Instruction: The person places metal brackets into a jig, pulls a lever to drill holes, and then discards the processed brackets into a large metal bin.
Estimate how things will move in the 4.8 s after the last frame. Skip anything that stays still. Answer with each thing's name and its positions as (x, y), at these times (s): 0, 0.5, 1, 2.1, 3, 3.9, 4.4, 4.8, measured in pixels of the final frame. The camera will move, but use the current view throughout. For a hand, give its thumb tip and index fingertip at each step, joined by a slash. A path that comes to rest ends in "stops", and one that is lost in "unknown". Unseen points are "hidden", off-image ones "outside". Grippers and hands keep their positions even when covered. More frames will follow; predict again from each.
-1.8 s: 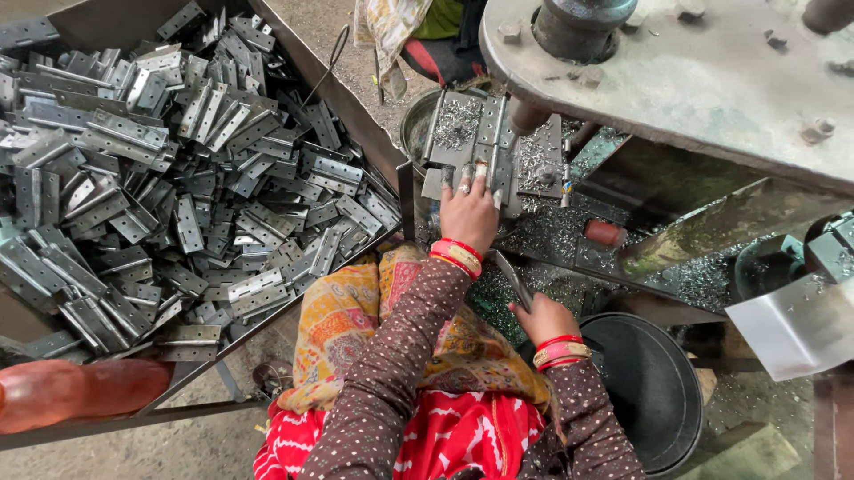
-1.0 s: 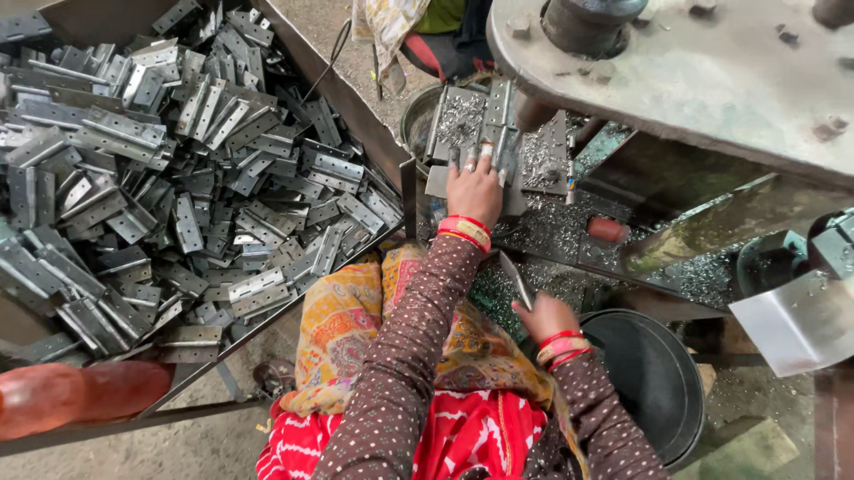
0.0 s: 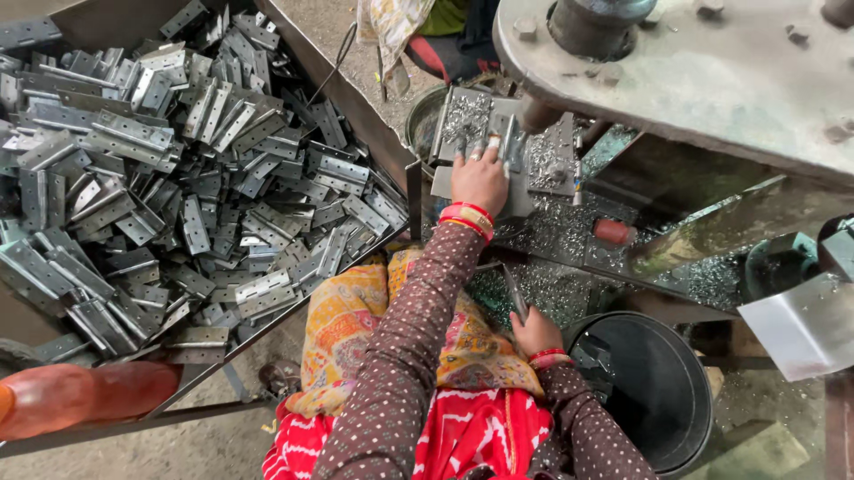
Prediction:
steel hinge bracket: (506, 139) (509, 127) (511, 167) (503, 174) (502, 153) (502, 153) (508, 134) (509, 122)
left hand: (500, 172)/(496, 171) (501, 159)/(500, 159) (498, 204)/(498, 194) (503, 203)/(491, 184) (497, 184)/(493, 174) (495, 182)/(491, 179) (500, 173)/(494, 176) (503, 166)/(498, 166)

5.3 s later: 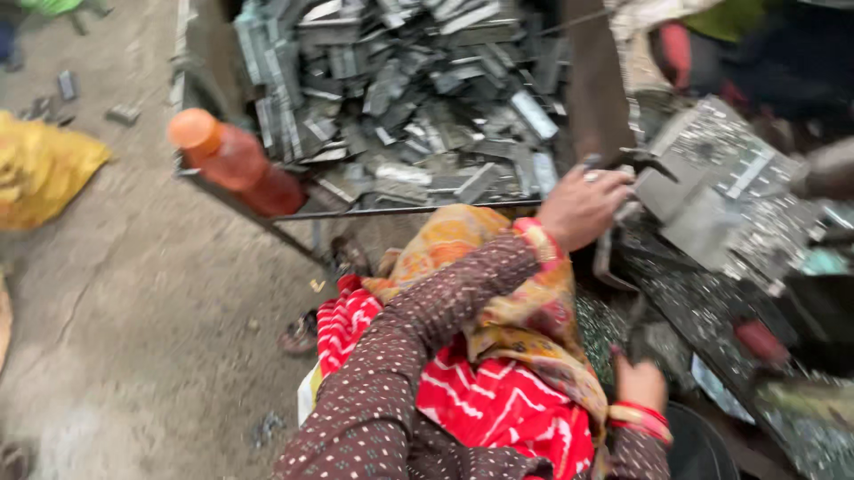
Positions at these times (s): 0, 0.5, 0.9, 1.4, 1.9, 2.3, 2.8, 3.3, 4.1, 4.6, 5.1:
metal lever handle: (630, 327) (663, 331) (665, 339) (654, 337) (645, 333) (635, 334) (640, 336) (624, 339) (638, 335) (624, 336) (644, 329)
steel hinge bracket: (747, 173) (747, 173) (747, 173) (747, 173) (747, 173) (747, 173) (777, 164) (778, 160) hidden hidden hidden
steel hinge bracket: hidden (317, 123) (315, 135) (632, 164) (732, 234) (740, 215) (753, 213) (758, 207) (770, 194) (776, 185) (755, 284)
left hand: (608, 211)/(615, 205) (353, 139)/(326, 117) (337, 138)/(332, 135) (599, 196)/(614, 171) (691, 260)/(696, 243) (702, 239)/(708, 223) (707, 243)/(708, 233) (714, 237)/(710, 232) (716, 227)/(710, 225) (724, 219)/(720, 217) (709, 287)/(718, 278)
right hand: (616, 345)/(631, 370) (636, 352)/(646, 379) (638, 356)/(649, 383) (635, 355)/(650, 374) (627, 351)/(643, 370) (619, 352)/(629, 368) (622, 360)/(630, 375) (609, 353)/(618, 369) (620, 359)/(631, 376) (610, 353)/(621, 370) (626, 346)/(638, 366)

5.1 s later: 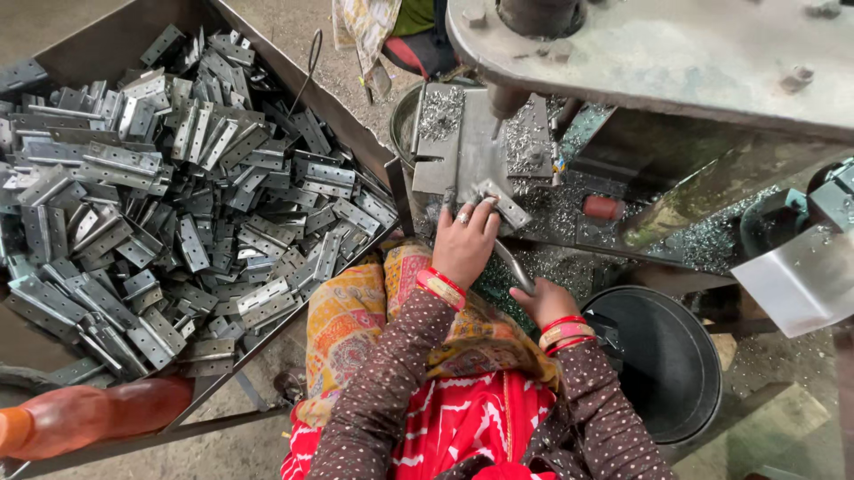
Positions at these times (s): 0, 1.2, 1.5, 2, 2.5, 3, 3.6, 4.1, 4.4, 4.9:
metal lever handle: (515, 268) (513, 285) (518, 275) (511, 283) (514, 280) (517, 275) (537, 261) (537, 261) (534, 263) (527, 265)
steel hinge bracket: (502, 204) (483, 162) (486, 156) (483, 144) (484, 131) (484, 119) (491, 112) stops
steel hinge bracket: hidden hidden hidden hidden hidden hidden hidden (164, 335) (189, 320) (477, 185)
left hand: (491, 222)/(491, 212) (482, 188)/(475, 176) (482, 187)/(477, 176) (480, 178)/(476, 175) (478, 164)/(475, 160) (480, 162)/(478, 158) (345, 240)/(333, 218) (191, 345)/(176, 334) (200, 336)/(191, 321) (481, 221)/(482, 199)
right hand: (512, 291)/(534, 297) (511, 304)/(528, 306) (517, 300)/(537, 304) (510, 302)/(527, 306) (511, 300)/(528, 304) (515, 297)/(533, 301) (531, 288)/(559, 298) (532, 289)/(558, 301) (529, 287)/(555, 297) (525, 291)/(547, 293)

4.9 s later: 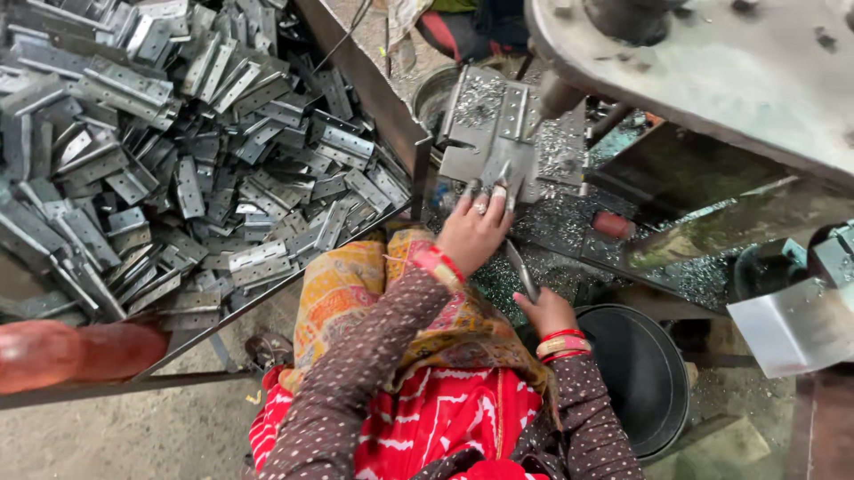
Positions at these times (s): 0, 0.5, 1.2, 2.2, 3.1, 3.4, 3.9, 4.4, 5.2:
steel hinge bracket: (518, 112) (518, 112) (518, 112) (521, 98) (526, 87) hidden hidden hidden hidden
steel hinge bracket: (500, 181) (510, 147) (516, 151) (515, 147) (520, 131) (523, 123) (526, 113) (519, 126) (508, 163)
left hand: (497, 219)/(502, 196) (502, 181)/(500, 169) (506, 183)/(503, 176) (505, 186)/(501, 177) (510, 165)/(508, 164) (511, 163)/(509, 161) (515, 154)/(513, 153) (511, 171)/(507, 170) (510, 186)/(515, 163)

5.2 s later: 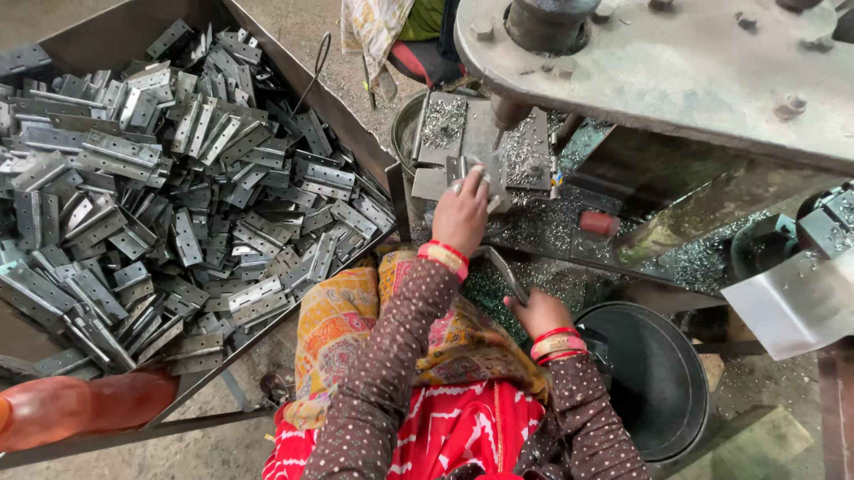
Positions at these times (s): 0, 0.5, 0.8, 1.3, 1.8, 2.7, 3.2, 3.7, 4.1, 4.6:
metal lever handle: (508, 276) (508, 278) (510, 284) (506, 288) (507, 281) (504, 284) (511, 287) (510, 277) (504, 289) (507, 294)
steel hinge bracket: (472, 176) (478, 165) (478, 162) (480, 166) (477, 163) (480, 147) (481, 140) (479, 143) (480, 141) (478, 134)
left hand: (478, 197)/(479, 175) (478, 189)/(471, 175) (480, 182)/(474, 174) (476, 184)/(471, 181) (474, 181)/(470, 175) (475, 180)/(472, 177) (477, 171)/(475, 168) (476, 177)/(474, 177) (475, 180)/(474, 176) (478, 173)/(476, 174)

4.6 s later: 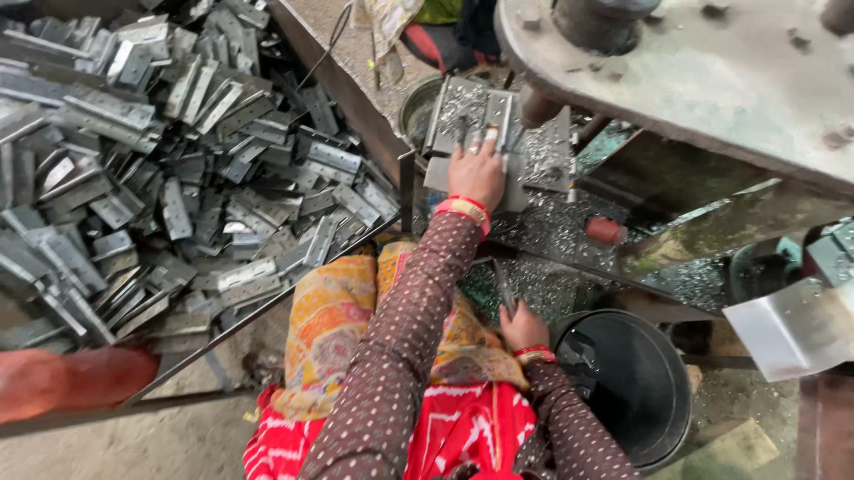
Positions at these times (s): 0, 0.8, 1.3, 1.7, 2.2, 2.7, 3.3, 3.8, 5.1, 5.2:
metal lever handle: (504, 288) (533, 266) (530, 271) (525, 273) (518, 274) (509, 289) (514, 287) (521, 282) (514, 287) (507, 294)
steel hinge bracket: (504, 120) (515, 116) (515, 116) (515, 116) (515, 116) (515, 116) (521, 101) (523, 97) hidden hidden
steel hinge bracket: hidden (140, 278) (241, 239) (467, 172) (505, 174) (509, 159) (515, 147) (516, 141) (515, 125) (520, 122)
left hand: (499, 161)/(496, 162) (167, 278)/(151, 262) (243, 251)/(253, 233) (457, 205)/(488, 190) (505, 208)/(498, 193) (504, 187)/(500, 177) (509, 177)/(506, 169) (509, 174)/(507, 169) (506, 162)/(505, 160) (507, 161)/(507, 158)
right hand: (502, 304)/(516, 308) (527, 295)/(548, 309) (523, 298)/(545, 308) (520, 298)/(539, 299) (514, 300)/(539, 303) (508, 307)/(521, 312) (511, 307)/(530, 310) (519, 309)/(536, 314) (510, 310)/(524, 317) (504, 313)/(517, 318)

